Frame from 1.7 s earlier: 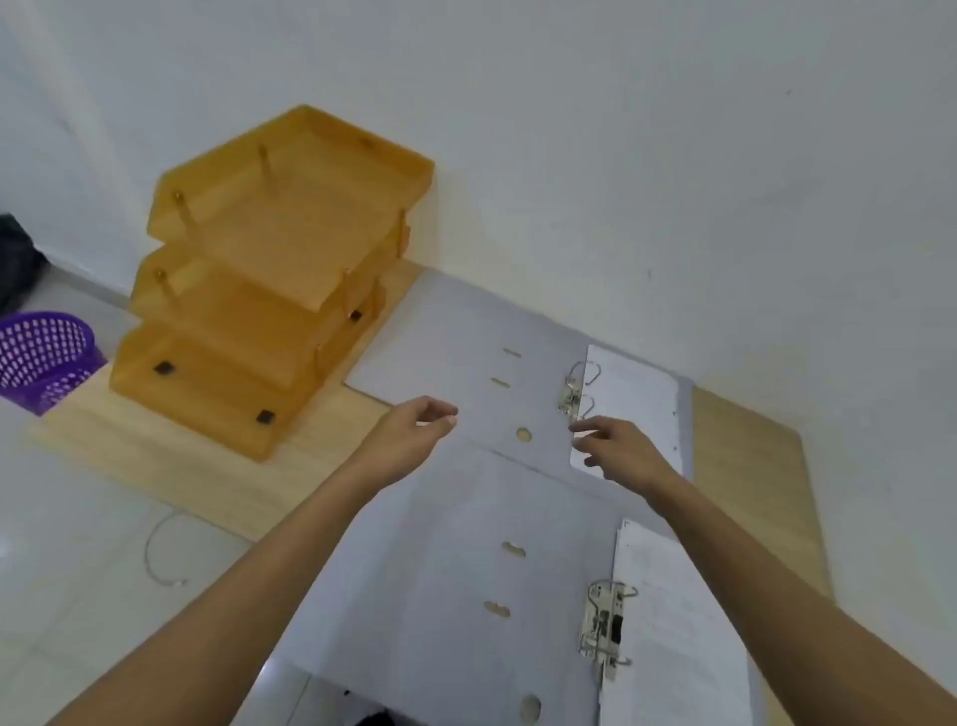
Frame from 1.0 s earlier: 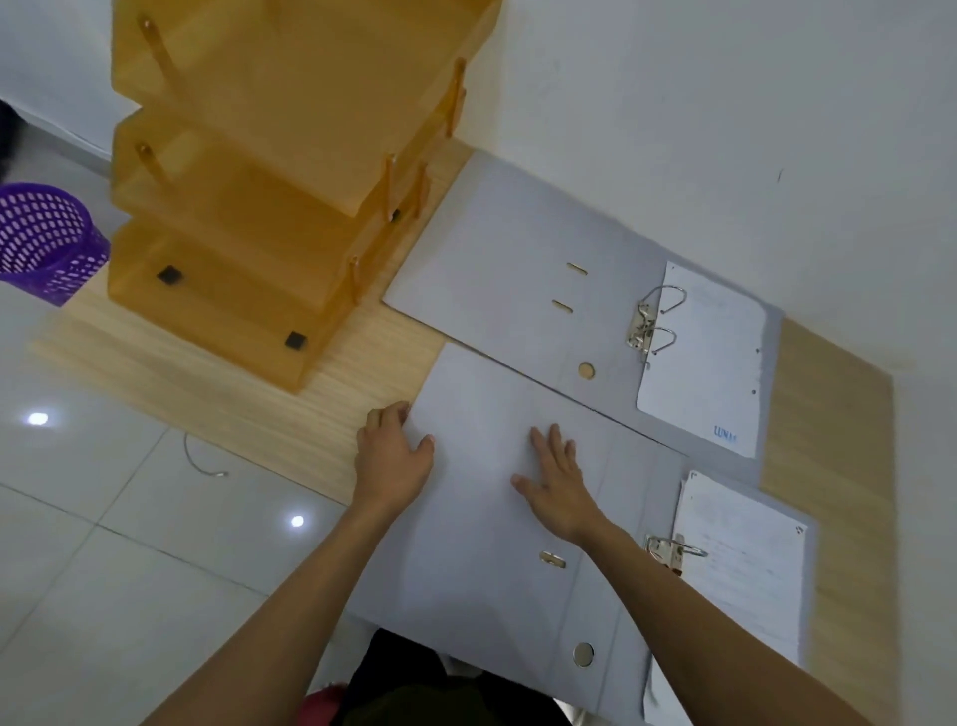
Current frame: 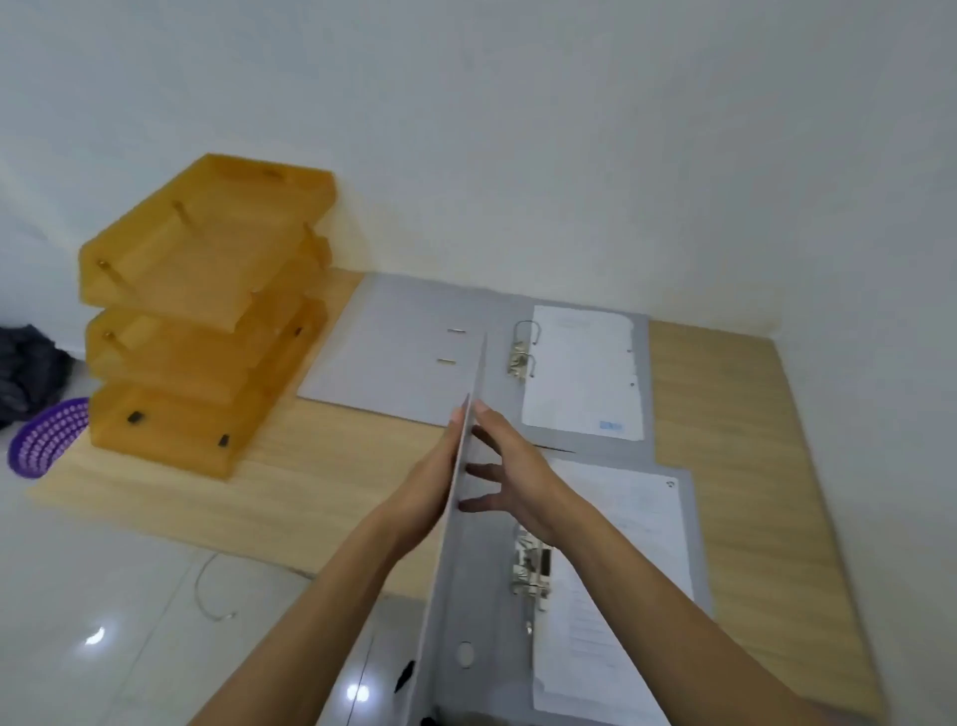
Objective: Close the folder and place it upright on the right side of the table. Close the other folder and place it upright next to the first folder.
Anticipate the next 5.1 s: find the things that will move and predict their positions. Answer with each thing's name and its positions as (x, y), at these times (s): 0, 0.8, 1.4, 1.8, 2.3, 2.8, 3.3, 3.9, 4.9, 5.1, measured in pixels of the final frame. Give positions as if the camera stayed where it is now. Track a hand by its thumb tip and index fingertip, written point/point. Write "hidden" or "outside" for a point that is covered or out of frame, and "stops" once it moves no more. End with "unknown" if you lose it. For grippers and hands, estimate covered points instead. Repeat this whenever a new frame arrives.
gray lever arch folder: (546, 576) (610, 589) (612, 602) (636, 574) (733, 410) (791, 415) (827, 371) (817, 354) (789, 387) (789, 387)
left hand: (476, 404)/(505, 409) (564, 554)/(525, 510) (566, 514)/(562, 542) (647, 487)/(678, 518) (774, 483)/(791, 417) (808, 505)/(784, 423) (888, 448)/(836, 354) (851, 426)/(810, 370) (431, 421)/(439, 416) (396, 404)/(403, 399)
right hand: (473, 403)/(464, 405) (651, 580)/(662, 524) (620, 572)/(639, 542) (682, 499)/(688, 495) (765, 447)/(829, 358) (817, 484)/(856, 433) (876, 446)/(869, 441) (858, 444)/(844, 441) (519, 418)/(509, 424) (460, 390)/(455, 399)

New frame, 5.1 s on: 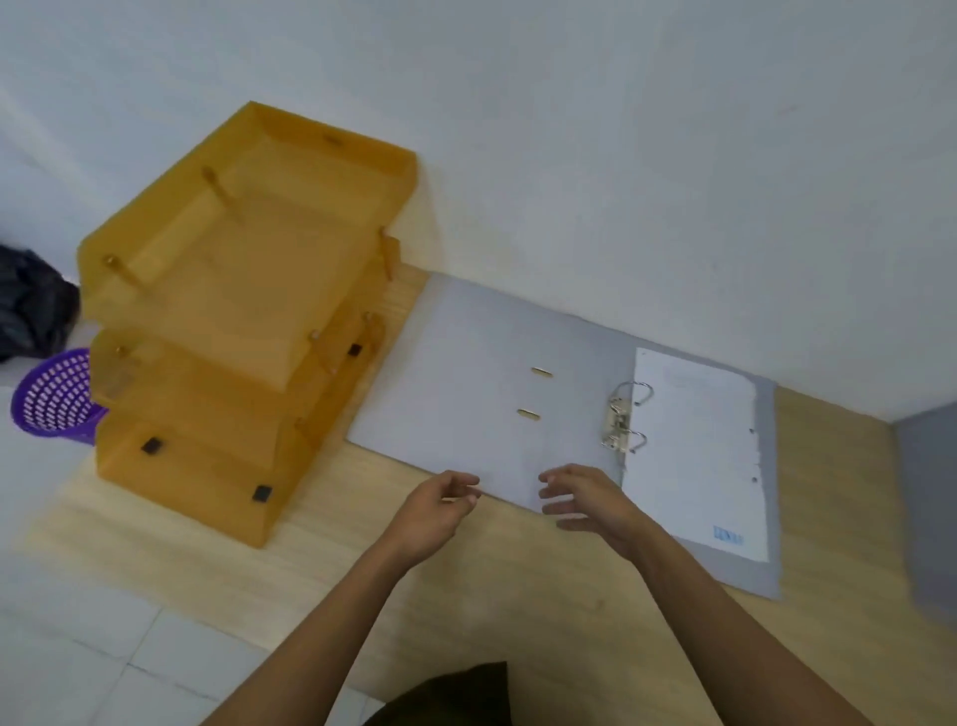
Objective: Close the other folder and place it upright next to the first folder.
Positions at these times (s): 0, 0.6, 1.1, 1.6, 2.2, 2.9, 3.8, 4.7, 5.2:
gray lever arch folder: (576, 422) (576, 415) (581, 501) (570, 502) (618, 512) (641, 516) (643, 528) (746, 457) (807, 490)
left hand: (472, 496)/(478, 481) (396, 451)/(394, 423) (396, 504)/(352, 455) (379, 442)/(370, 423) (576, 399)/(570, 380) (611, 552)/(594, 479) (616, 492)/(619, 508) (848, 586)/(822, 476) (827, 633)/(808, 530)
right hand: (551, 480)/(540, 485) (461, 403)/(481, 362) (455, 512)/(468, 449) (415, 458)/(454, 426) (553, 396)/(541, 376) (723, 567)/(757, 521) (669, 545)/(692, 521) (862, 538)/(883, 426) (896, 665)/(888, 542)

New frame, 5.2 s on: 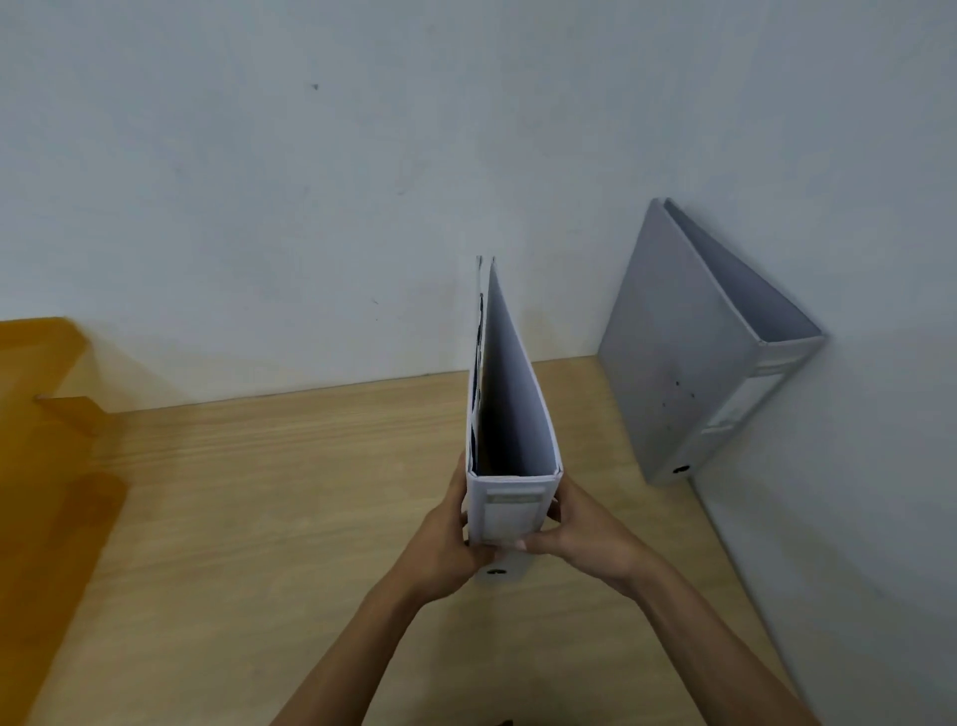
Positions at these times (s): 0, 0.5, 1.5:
gray lever arch folder: (508, 442) (635, 419) (654, 348)
left hand: (509, 550)/(487, 475) (625, 532)/(589, 444) (663, 447)/(619, 373)
right hand: (508, 549)/(512, 456) (649, 522)/(655, 456) (686, 431)/(707, 437)

